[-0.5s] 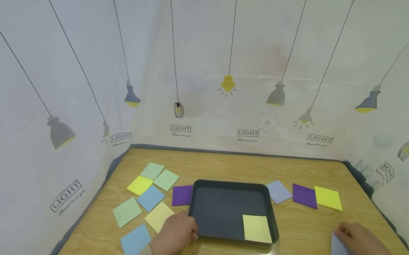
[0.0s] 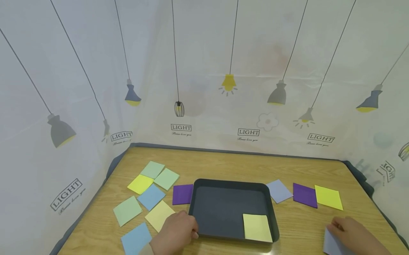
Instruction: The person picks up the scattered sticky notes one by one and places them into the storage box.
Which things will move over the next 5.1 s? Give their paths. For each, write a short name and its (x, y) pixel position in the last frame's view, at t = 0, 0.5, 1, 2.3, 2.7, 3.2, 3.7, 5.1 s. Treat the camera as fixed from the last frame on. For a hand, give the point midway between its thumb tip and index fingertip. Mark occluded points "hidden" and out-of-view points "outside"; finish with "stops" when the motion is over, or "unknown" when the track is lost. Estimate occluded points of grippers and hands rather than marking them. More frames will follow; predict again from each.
lavender sticky note pad: (335, 244) (328, 237) (319, 229) (285, 211) (277, 207) (266, 203) (257, 201) (254, 200)
right hand: (323, 225) (313, 215) (303, 207) (272, 195) (265, 191) (257, 188) (249, 186) (245, 186)

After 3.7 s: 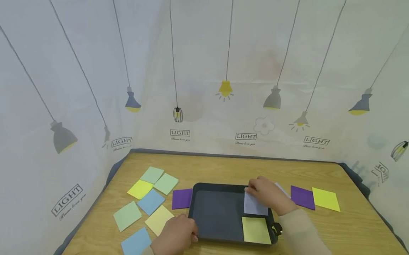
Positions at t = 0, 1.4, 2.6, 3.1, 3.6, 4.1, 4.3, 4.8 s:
lavender sticky note pad: (282, 190) (282, 190) (282, 190) (282, 190) (271, 188) stops
right hand: (247, 189) (244, 188) (255, 184) (268, 186) (272, 189) (271, 189) (272, 188) (274, 192)

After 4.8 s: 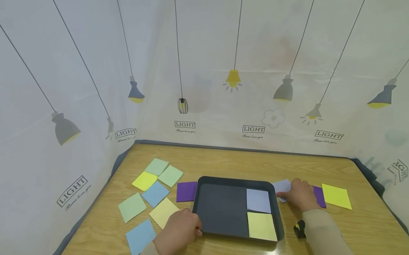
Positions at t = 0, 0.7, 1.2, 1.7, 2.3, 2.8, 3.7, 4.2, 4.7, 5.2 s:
lavender sticky note pad: (283, 188) (283, 188) (283, 187) (284, 189) (289, 188) (284, 184) (266, 187) (260, 191) (258, 198) (257, 199)
right hand: (281, 188) (282, 188) (283, 184) (285, 178) (290, 174) (286, 171) (265, 172) (255, 175) (251, 183) (250, 186)

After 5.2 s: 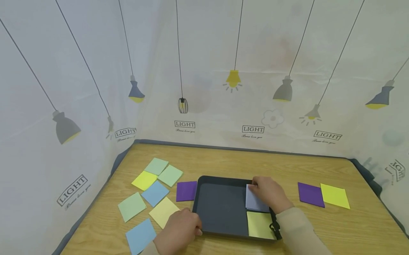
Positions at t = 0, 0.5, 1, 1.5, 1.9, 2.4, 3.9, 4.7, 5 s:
right hand: (249, 185) (250, 188) (250, 192) (250, 192) (249, 188) (256, 183) (295, 185) (299, 184) (299, 185)

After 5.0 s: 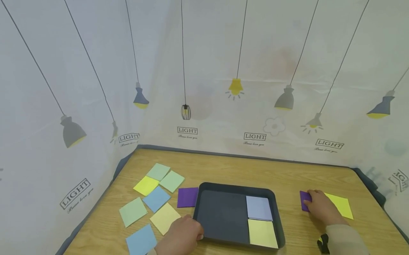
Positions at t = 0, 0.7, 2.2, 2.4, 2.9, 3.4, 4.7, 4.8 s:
dark purple sticky note pad: (307, 200) (308, 200) (305, 200) (303, 198) (295, 196) (288, 196) (263, 198) (261, 199)
right hand: (301, 192) (303, 192) (302, 187) (300, 186) (291, 185) (283, 184) (260, 187) (257, 188)

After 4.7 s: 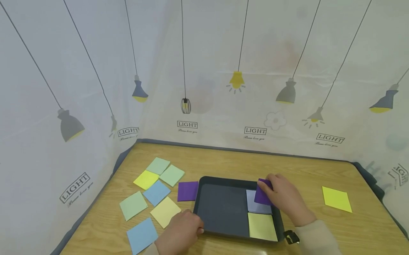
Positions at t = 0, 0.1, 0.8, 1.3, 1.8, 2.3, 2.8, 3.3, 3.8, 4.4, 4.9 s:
dark purple sticky note pad: (264, 193) (262, 194) (246, 203) (242, 214) (236, 221) stops
right hand: (260, 182) (258, 182) (242, 190) (236, 201) (230, 207) (229, 208) (230, 210) (230, 208) (235, 203) (259, 195) (285, 192)

